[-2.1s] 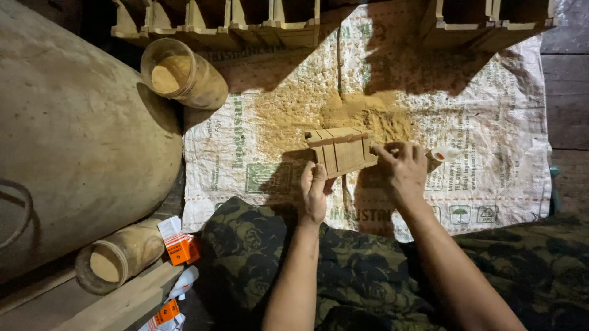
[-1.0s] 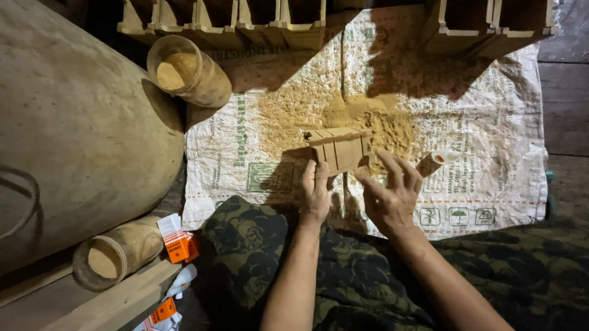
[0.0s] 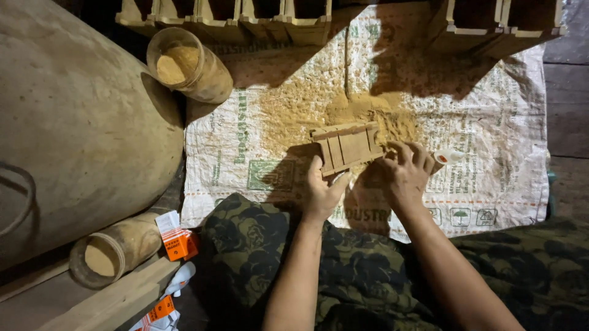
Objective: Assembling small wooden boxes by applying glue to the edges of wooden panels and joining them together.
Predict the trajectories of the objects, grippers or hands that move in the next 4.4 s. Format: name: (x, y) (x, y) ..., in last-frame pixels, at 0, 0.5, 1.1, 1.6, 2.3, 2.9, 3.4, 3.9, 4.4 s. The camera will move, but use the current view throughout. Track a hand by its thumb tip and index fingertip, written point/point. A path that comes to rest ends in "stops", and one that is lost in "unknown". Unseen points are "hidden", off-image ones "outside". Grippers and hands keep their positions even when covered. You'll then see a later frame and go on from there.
left hand: (339, 181)/(325, 162) (358, 170)/(344, 160) (340, 174)/(327, 165) (351, 175)/(335, 165) (346, 173)/(333, 164) (338, 171)/(322, 161) (354, 168)/(337, 157) (340, 172)/(333, 163) (340, 170)/(332, 165)
right hand: (378, 161)/(382, 165) (370, 156)/(371, 158) (393, 158)/(388, 150) (388, 155)/(388, 156) (379, 167)/(364, 156) (389, 152)/(385, 140) (396, 148)/(400, 151) (346, 176)/(347, 160) (347, 180)/(347, 161)

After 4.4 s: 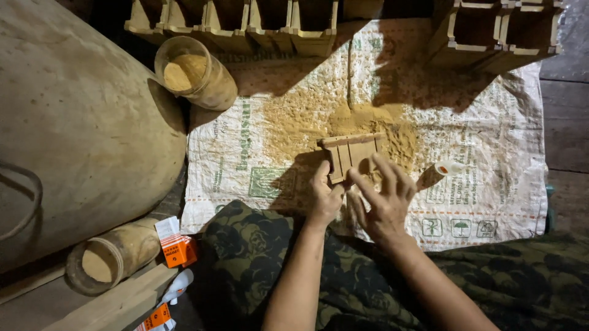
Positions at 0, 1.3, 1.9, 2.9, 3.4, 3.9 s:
small slotted wooden box: (352, 155) (357, 158) (360, 157) (358, 158) (359, 157) (363, 162)
left hand: (342, 178)/(334, 173) (364, 177)/(351, 169) (350, 174)/(345, 175) (345, 180)/(336, 178) (353, 186)/(350, 175) (349, 179)/(344, 179)
right hand: (350, 189)/(351, 170) (395, 170)/(398, 172) (351, 175)/(352, 175) (343, 200)/(339, 183) (342, 199)/(341, 175) (365, 199)/(364, 185)

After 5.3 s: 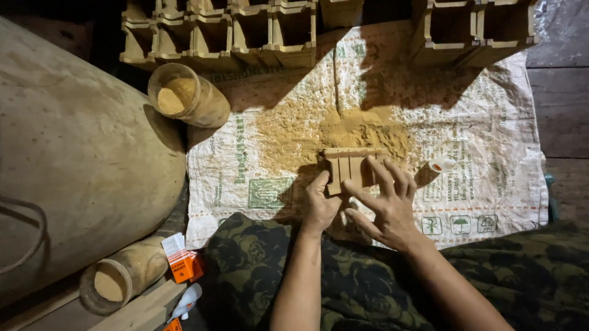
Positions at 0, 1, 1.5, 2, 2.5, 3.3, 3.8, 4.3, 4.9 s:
small slotted wooden box: (353, 167) (349, 166) (354, 165) (335, 159) (352, 165) (352, 165) (354, 166) (350, 168) (349, 167)
left hand: (340, 187)/(335, 186) (351, 186)/(339, 179) (346, 191)/(335, 184) (344, 179)/(330, 170) (345, 185)/(336, 183) (337, 188)/(335, 182) (341, 190)/(334, 184) (355, 185)/(344, 178) (358, 190)/(338, 174)
right hand: (346, 208)/(345, 184) (393, 192)/(389, 190) (352, 184)/(354, 186) (374, 180)/(366, 170) (357, 177)/(359, 180) (337, 205)/(336, 192) (336, 213)/(332, 199) (355, 205)/(351, 185) (371, 189)/(374, 185)

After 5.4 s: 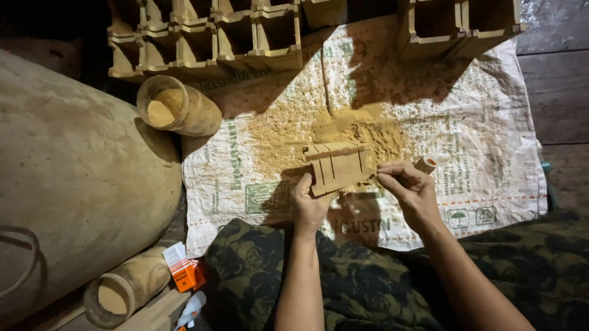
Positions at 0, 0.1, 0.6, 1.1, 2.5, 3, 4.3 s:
left hand: (349, 186)/(331, 180) (345, 188)/(329, 182) (346, 188)/(332, 181) (344, 184)/(327, 178) (334, 192)/(322, 185) (332, 193)/(321, 186) (344, 188)/(330, 183)

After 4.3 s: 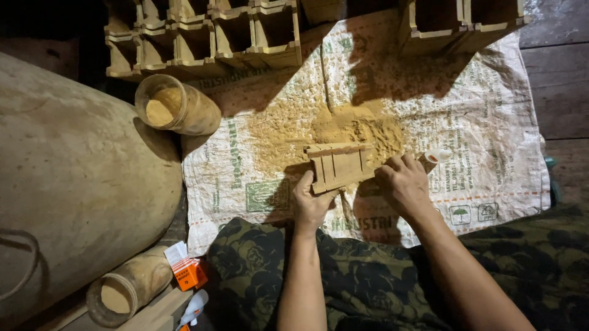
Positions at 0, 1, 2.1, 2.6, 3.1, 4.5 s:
left hand: (346, 185)/(332, 179) (339, 192)/(328, 180) (348, 184)/(332, 176) (334, 187)/(320, 182) (339, 188)/(325, 179) (344, 182)/(331, 175)
right hand: (376, 180)/(382, 177) (384, 178)/(386, 169) (363, 194)/(358, 192) (362, 201)/(365, 193) (401, 167)/(401, 163) (381, 171)/(385, 155)

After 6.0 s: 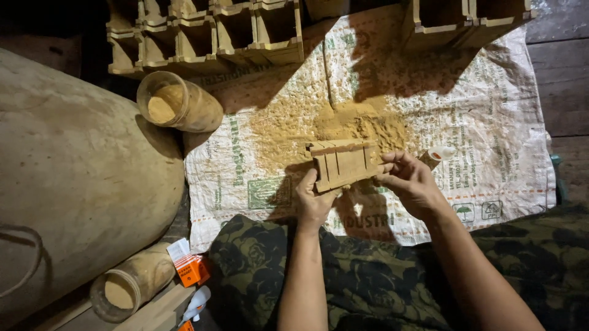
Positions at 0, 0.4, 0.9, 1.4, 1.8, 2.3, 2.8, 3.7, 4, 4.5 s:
small slotted wooden box: (344, 164) (331, 159) (329, 160) (329, 156) stops
small white glue bottle: (437, 154) (437, 154) (441, 153) (359, 186) (331, 199) (325, 204) (320, 204) (319, 205) (320, 205) (326, 203)
left hand: (342, 186)/(330, 178) (345, 178)/(330, 170) (346, 180)/(329, 174) (333, 182)/(316, 177) (324, 186)/(316, 174) (326, 184)/(319, 173) (322, 188)/(319, 173) (322, 191)/(322, 173) (324, 192)/(320, 173) (320, 190)/(320, 174)
right hand: (381, 177)/(388, 157) (384, 188)/(391, 182) (430, 156)/(444, 162) (362, 193)/(366, 179) (346, 199)/(342, 192) (345, 205)/(338, 198) (340, 206)/(335, 199) (339, 204)/(335, 203) (341, 206)/(336, 203) (346, 205)/(339, 200)

